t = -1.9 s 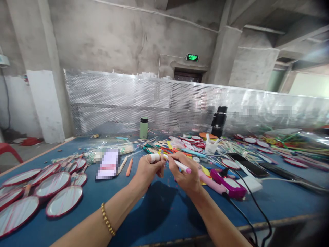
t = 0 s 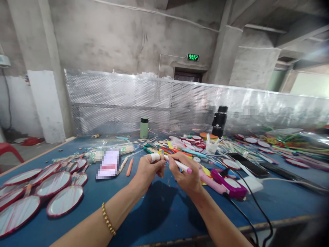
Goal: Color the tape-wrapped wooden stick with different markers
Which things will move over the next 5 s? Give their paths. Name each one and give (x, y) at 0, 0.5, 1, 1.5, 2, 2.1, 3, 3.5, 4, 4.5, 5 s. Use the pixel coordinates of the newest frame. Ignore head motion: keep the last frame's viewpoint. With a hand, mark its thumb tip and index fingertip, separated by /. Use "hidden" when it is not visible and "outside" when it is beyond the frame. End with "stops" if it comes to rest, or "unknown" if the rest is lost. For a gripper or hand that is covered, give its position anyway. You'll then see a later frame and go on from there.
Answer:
white marker with pink end: (178, 164) (178, 164) (178, 164) (177, 164) (177, 164) (178, 164) (191, 170) (192, 199) (189, 207) (188, 209) (186, 212)
tape-wrapped wooden stick: (162, 163) (162, 163) (162, 163) (162, 164) (162, 164) (163, 164) (165, 175) (155, 203) (157, 205) stops
left hand: (169, 161)/(166, 169) (169, 161)/(166, 167) (169, 161)/(167, 167) (169, 161)/(166, 169) (169, 161)/(165, 170) (169, 161)/(165, 170) (172, 171)/(169, 178) (161, 195)/(160, 203) (161, 198)/(162, 202) (161, 199)/(161, 210) (162, 200)/(162, 208)
right hand: (171, 159)/(168, 162) (171, 159)/(168, 161) (170, 159)/(168, 161) (169, 160)/(166, 161) (170, 159)/(168, 161) (170, 159)/(168, 161) (180, 164)/(175, 163) (182, 194)/(177, 186) (177, 198)/(172, 193) (176, 201)/(172, 198) (174, 203)/(169, 203)

